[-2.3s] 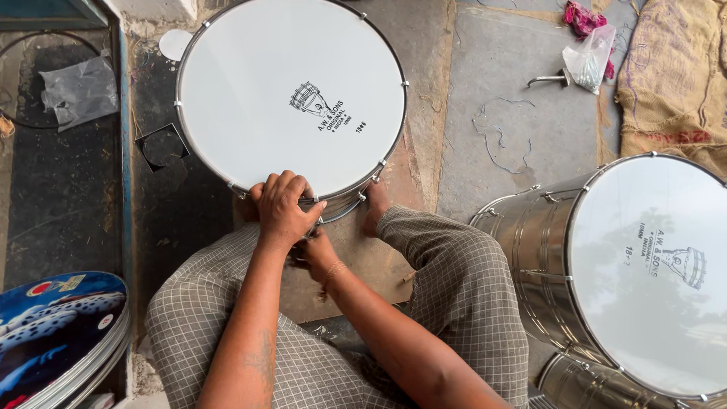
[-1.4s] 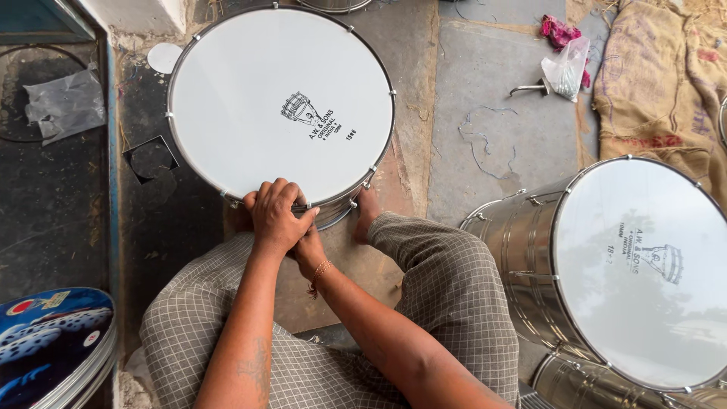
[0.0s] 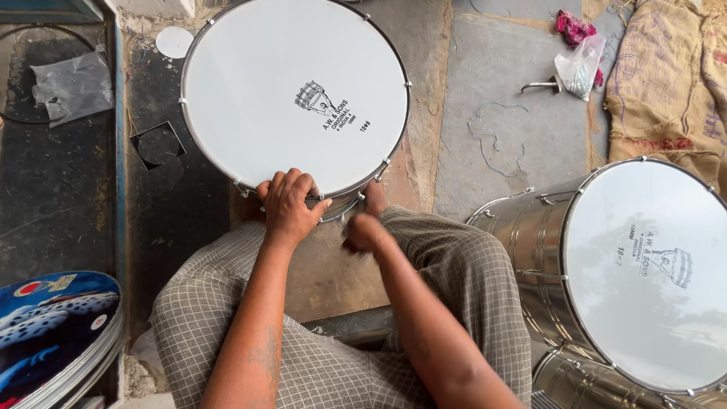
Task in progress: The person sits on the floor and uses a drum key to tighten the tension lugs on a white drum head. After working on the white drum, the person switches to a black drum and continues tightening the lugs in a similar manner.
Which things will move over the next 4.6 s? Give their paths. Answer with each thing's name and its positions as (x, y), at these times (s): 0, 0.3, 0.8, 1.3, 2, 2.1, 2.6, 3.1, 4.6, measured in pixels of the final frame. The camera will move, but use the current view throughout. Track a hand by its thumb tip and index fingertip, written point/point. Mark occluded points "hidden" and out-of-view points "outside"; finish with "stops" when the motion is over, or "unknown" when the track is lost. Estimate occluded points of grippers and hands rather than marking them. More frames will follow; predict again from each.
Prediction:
small metal wrench: (350, 227) (317, 233) (345, 220) (318, 235) (336, 241) (319, 243) (316, 242) (313, 242) hidden
right hand: (346, 235)/(347, 241) (304, 228)/(301, 223) (340, 230)/(339, 232) (299, 235)/(298, 230) (331, 246)/(331, 252) (318, 247)/(316, 244) (316, 221)/(309, 219) (310, 241)/(307, 242) (292, 214)/(294, 208)

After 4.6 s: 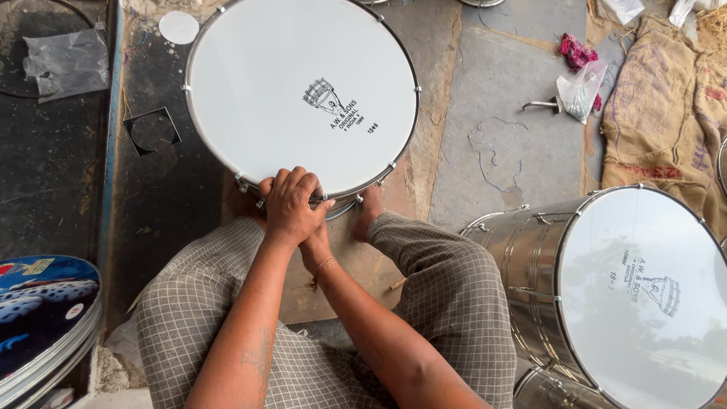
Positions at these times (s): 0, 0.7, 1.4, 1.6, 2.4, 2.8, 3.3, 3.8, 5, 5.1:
small metal wrench: hidden (315, 240) (333, 224) (345, 213) (331, 230) (324, 238) (328, 230) (333, 222) (358, 209) (356, 218)
left hand: (331, 204)/(314, 195) (333, 203)/(317, 193) (334, 203)/(318, 195) (333, 202)/(317, 193) (333, 202)/(316, 194) (335, 202)/(318, 194) (336, 201)/(319, 193) (336, 201)/(320, 193) (322, 171)/(273, 125) (243, 131)/(191, 117)
right hand: (288, 214)/(291, 208) (311, 245)/(311, 241) (335, 226)/(329, 229) (342, 223)/(343, 226) (319, 232)/(316, 229) (326, 248)/(323, 242) (293, 209)/(293, 207) (329, 225)/(328, 234) (363, 194)/(361, 193) (369, 192)/(367, 193)

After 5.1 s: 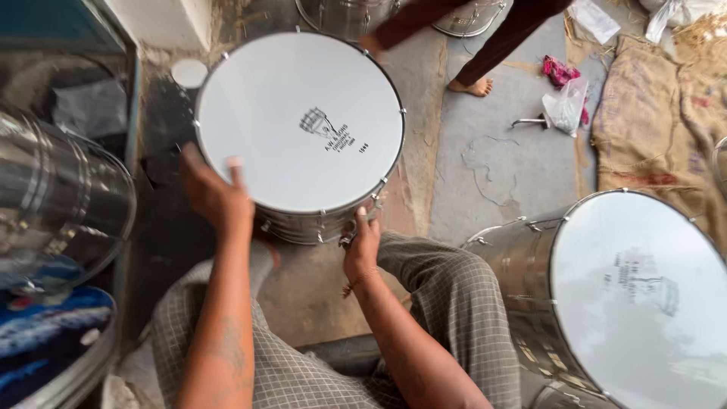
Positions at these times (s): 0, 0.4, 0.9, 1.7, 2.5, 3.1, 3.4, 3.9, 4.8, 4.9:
small metal wrench: (350, 236) (350, 231) (350, 225) (350, 231) (307, 253) stops
left hand: (237, 161)/(189, 150) (235, 187)/(229, 197) (300, 208)/(295, 207) (316, 224)/(304, 215) stops
right hand: (361, 211)/(359, 212) (373, 193)/(371, 199) (361, 214)/(349, 218) (356, 227)/(353, 226) (317, 241)/(310, 244) (321, 238)/(318, 245) (323, 233)/(319, 244) (317, 232)/(316, 244) stops

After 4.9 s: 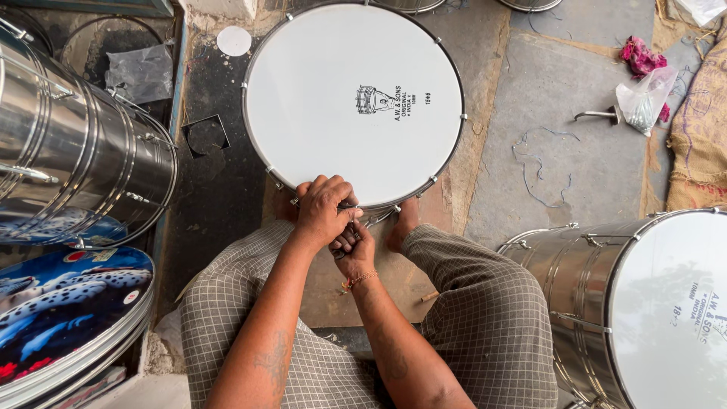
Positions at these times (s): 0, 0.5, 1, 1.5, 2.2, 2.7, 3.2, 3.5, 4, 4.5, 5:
small metal wrench: (349, 234) (345, 237) (345, 241) (342, 241) (337, 242) (369, 225) (345, 232) (354, 234) (341, 236) (373, 222) (373, 232)
right hand: (357, 217)/(352, 225) (355, 217)/(350, 226) (341, 249)/(340, 242) (324, 218)/(325, 214) (328, 245)/(328, 237) (369, 236)/(364, 233) (322, 227)/(322, 223) (350, 227)/(346, 231) (327, 237)/(323, 234) (372, 217)/(373, 216) (321, 220)/(317, 214)

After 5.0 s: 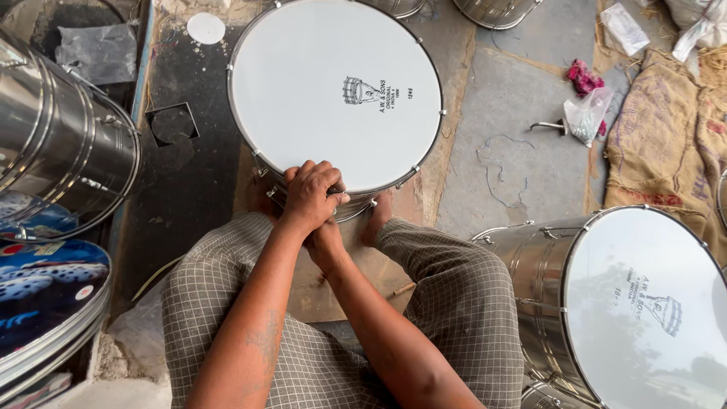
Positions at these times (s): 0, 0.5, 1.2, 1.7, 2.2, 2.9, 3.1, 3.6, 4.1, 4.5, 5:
steel drum with white head and black logo: (335, 100) (333, 99) (334, 97) (332, 98) (333, 99) (334, 94) (338, 102) (326, 117) (333, 111) (345, 105) (351, 104)
small metal wrench: (355, 223) (355, 233) (352, 221) (355, 216) (357, 210) hidden hidden hidden (345, 237) (350, 231) (334, 228)
left hand: (348, 198)/(338, 191) (348, 197)/(337, 189) (349, 197)/(339, 190) (348, 195)/(336, 187) (349, 198)/(338, 190) (353, 192)/(345, 182) (350, 191)/(348, 189) (342, 207)/(337, 198) (352, 201)/(342, 190) (360, 199)/(351, 189) (362, 199)/(353, 189)
right hand: (306, 209)/(301, 204) (346, 226)/(345, 220) (361, 212)/(355, 214) (301, 210)/(302, 206) (354, 216)/(361, 210) (318, 244)/(320, 248) (296, 250)/(298, 252) (300, 241)/(301, 238) (352, 237)/(357, 229) (349, 244)/(352, 241) (315, 226)/(323, 217)

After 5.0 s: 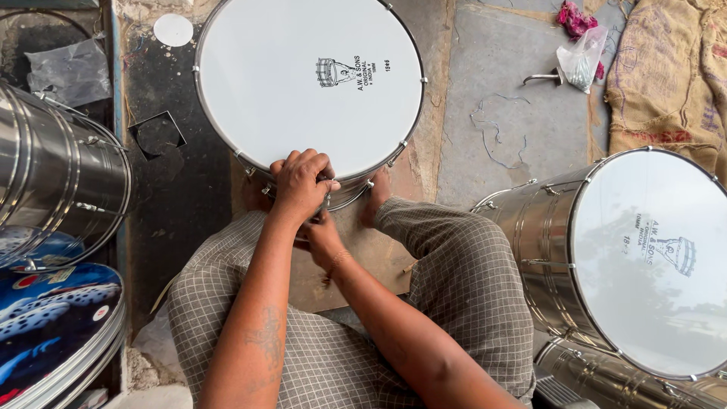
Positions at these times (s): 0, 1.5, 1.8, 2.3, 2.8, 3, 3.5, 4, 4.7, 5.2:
small metal wrench: (317, 220) (329, 214) (359, 199) (355, 214) (351, 229) (376, 199) (371, 177) (406, 175) hidden hidden
left hand: (337, 186)/(326, 177) (339, 182)/(329, 175) (340, 183)/(329, 176) (341, 185)/(329, 176) (348, 169)/(321, 127) (354, 194)/(361, 138) (232, 133)/(228, 144) (315, 176)/(292, 178) (337, 187)/(319, 178) (337, 186)/(319, 178)
right hand: (297, 220)/(305, 210) (323, 220)/(318, 214) (353, 209)/(353, 212) (290, 210)/(298, 189) (347, 235)/(350, 243) (370, 196)/(366, 204) (362, 166)/(363, 164) (408, 165)/(403, 169) (297, 209)/(293, 209) (290, 210)/(291, 203)

